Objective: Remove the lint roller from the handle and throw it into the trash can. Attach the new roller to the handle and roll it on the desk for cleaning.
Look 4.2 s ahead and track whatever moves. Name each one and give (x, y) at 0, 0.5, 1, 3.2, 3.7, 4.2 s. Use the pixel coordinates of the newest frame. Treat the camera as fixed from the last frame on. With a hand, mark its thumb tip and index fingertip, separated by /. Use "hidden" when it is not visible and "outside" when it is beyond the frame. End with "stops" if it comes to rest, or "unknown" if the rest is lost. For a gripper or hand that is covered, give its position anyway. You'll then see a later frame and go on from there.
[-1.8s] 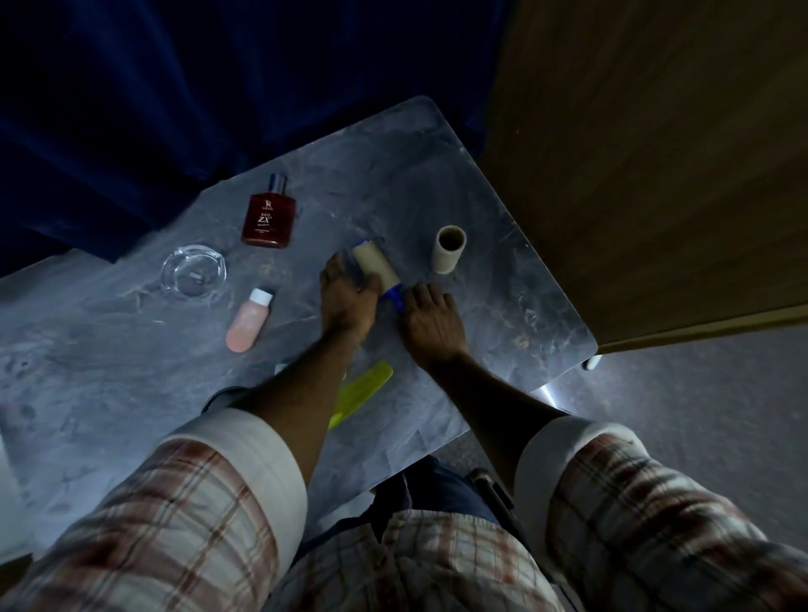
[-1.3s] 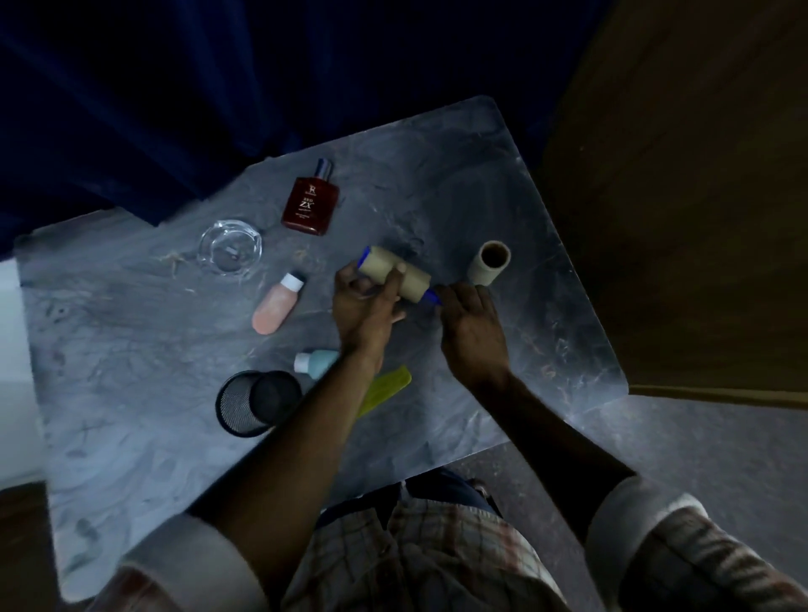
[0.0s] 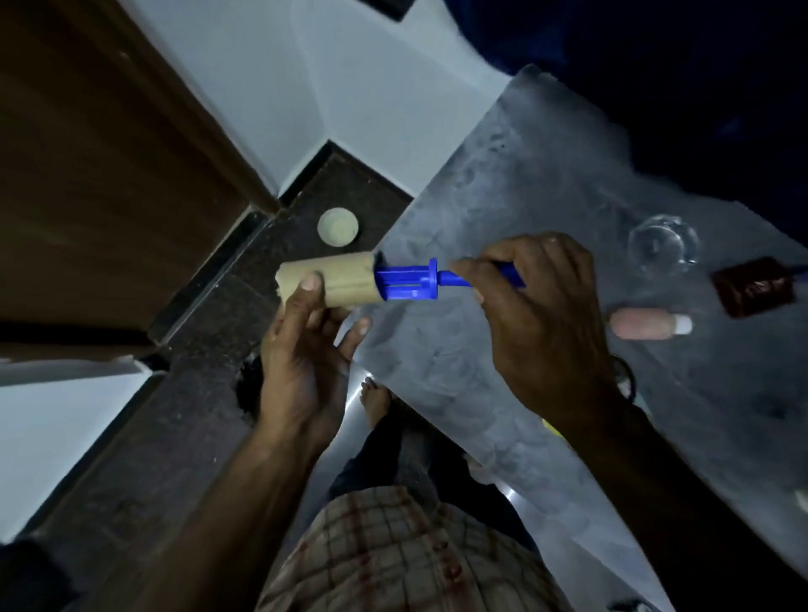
blue lint roller handle: (439, 279) (323, 274) (277, 278) (429, 342) (699, 429) outside
brown lint roll: (330, 281) (215, 299) (196, 340) hidden hidden hidden
left hand: (317, 282)/(330, 272) (209, 306)/(219, 303) (189, 351)/(205, 342) (303, 247)/(306, 222) (638, 265)/(635, 224) outside
right hand: (498, 285)/(469, 261) (369, 267)/(356, 252) (317, 266)/(307, 256) (505, 347)/(480, 320) (773, 477)/(765, 433) outside

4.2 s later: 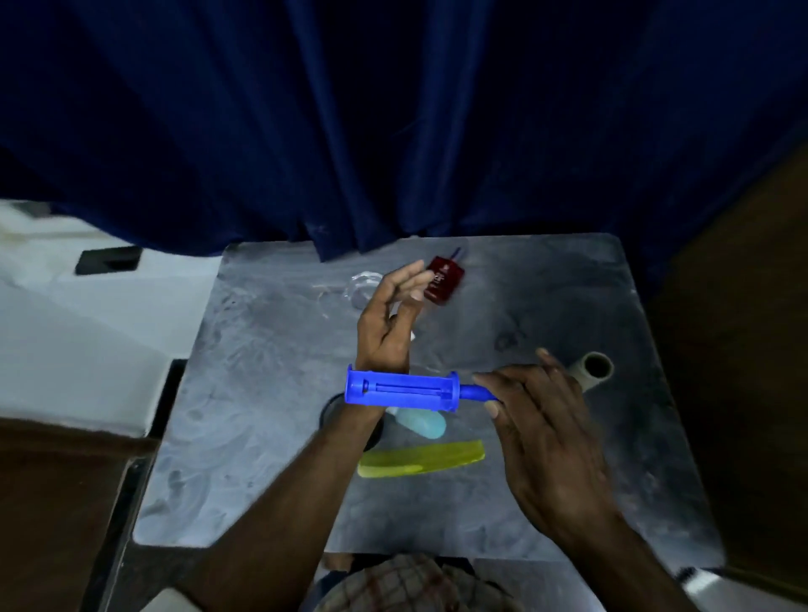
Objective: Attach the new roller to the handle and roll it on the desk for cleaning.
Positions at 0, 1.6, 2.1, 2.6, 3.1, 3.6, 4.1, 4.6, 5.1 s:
blue lint roller handle: (447, 392) (668, 325) (607, 268) (504, 172) (542, 125) (574, 128) (521, 335) (512, 361) (518, 359)
cream lint roll with white stripe: (590, 371) (500, 278) (461, 248) (373, 182) (423, 146) (458, 138) (485, 298) (493, 332) (507, 329)
left hand: (414, 291)/(419, 266) (480, 266)/(480, 263) unknown
right hand: (505, 404)/(486, 377) (734, 352)/(722, 329) unknown

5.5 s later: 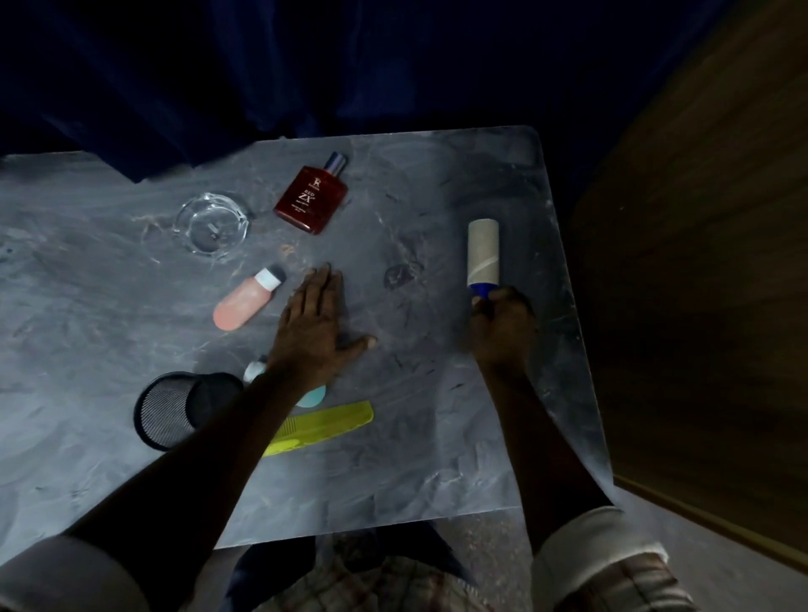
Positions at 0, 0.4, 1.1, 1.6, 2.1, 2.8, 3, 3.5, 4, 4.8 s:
blue lint roller handle: (482, 291) (544, 301) (468, 293) (380, 308) (422, 299) (537, 315) (533, 314) (441, 302) (368, 315) (494, 311)
cream lint roll with white stripe: (484, 252) (551, 263) (462, 254) (366, 270) (414, 259) (550, 277) (545, 276) (436, 262) (354, 276) (502, 272)
right hand: (482, 300)/(490, 297) (541, 315)/(557, 310) (467, 303)/(479, 296) (383, 324)/(394, 314) (419, 308)/(428, 307) (534, 325)/(540, 327) (529, 326)/(541, 324) (441, 314)/(449, 312) (371, 326)/(381, 318) (487, 319)/(498, 325)

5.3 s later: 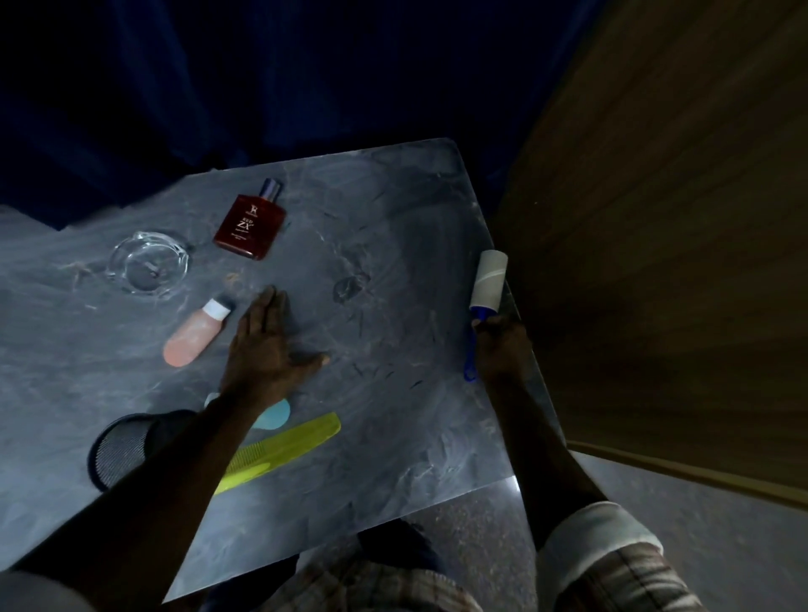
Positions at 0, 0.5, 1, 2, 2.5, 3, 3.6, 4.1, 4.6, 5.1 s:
blue lint roller handle: (478, 317) (385, 307) (317, 325) (460, 319) (411, 317) (360, 315) (366, 314) (407, 313) (447, 313) (335, 326)
cream lint roll with white stripe: (489, 280) (377, 270) (301, 289) (468, 280) (410, 279) (349, 278) (355, 275) (403, 274) (448, 273) (318, 291)
right hand: (476, 324)/(487, 324) (382, 315)/(393, 316) (319, 332)/(329, 327) (460, 329)/(464, 330) unknown

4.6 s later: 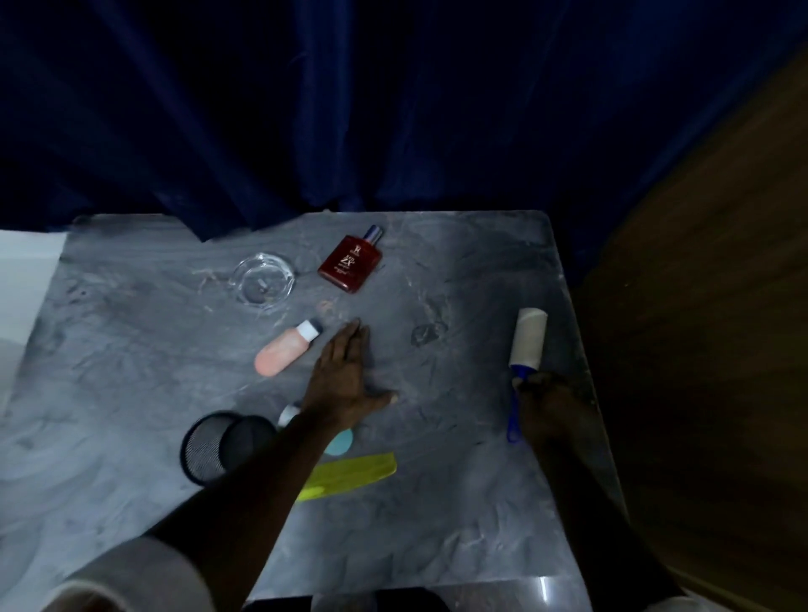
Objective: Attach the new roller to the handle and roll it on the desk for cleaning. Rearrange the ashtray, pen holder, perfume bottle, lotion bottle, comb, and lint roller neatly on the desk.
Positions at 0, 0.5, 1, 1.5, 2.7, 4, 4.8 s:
blue lint roller handle: (520, 377) (411, 367) (459, 364) (554, 398) (402, 366) (410, 367) (411, 367)
cream lint roll with white stripe: (528, 338) (402, 331) (460, 326) (572, 363) (399, 327) stops
left hand: (399, 393)/(361, 321) (397, 393)/(359, 321) (398, 394)/(360, 321) (397, 397)/(362, 325) (394, 399)/(361, 323) (289, 384)/(288, 347) (243, 290)/(229, 291)
right hand: (518, 382)/(526, 386) (409, 375)/(419, 375) (455, 370)/(464, 373) (554, 409)/(556, 412) (400, 374)/(413, 371) (399, 372)/(420, 386) (276, 286)/(301, 281)

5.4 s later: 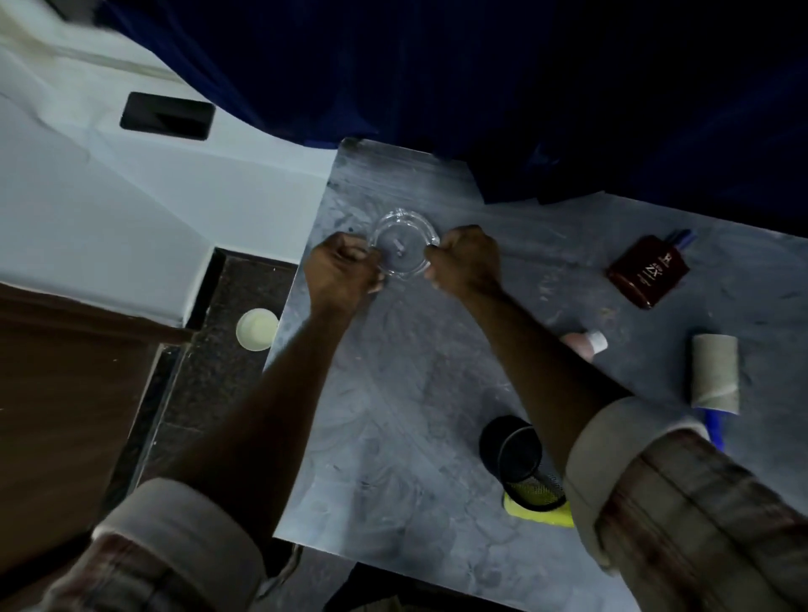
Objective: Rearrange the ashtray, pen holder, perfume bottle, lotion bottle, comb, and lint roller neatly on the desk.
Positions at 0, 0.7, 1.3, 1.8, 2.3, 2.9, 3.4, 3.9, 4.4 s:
black mesh pen holder: (521, 462) (521, 462) (521, 462) (531, 468) (402, 323) (384, 312) (375, 307) stops
left hand: (379, 261)/(370, 251) (378, 243)/(371, 238) (400, 347)/(405, 326) (526, 519)/(518, 415) (427, 358)/(384, 300) (415, 339)/(365, 294) (418, 337)/(361, 295) (390, 357)/(327, 314) (647, 302)/(643, 278)
right hand: (430, 248)/(436, 258) (432, 241)/(436, 247) (545, 334)/(541, 335) (586, 482)/(568, 462) (437, 330)/(439, 310) (415, 314)/(411, 299) (410, 308)/(407, 292) (461, 288)/(467, 272) (687, 290)/(701, 288)

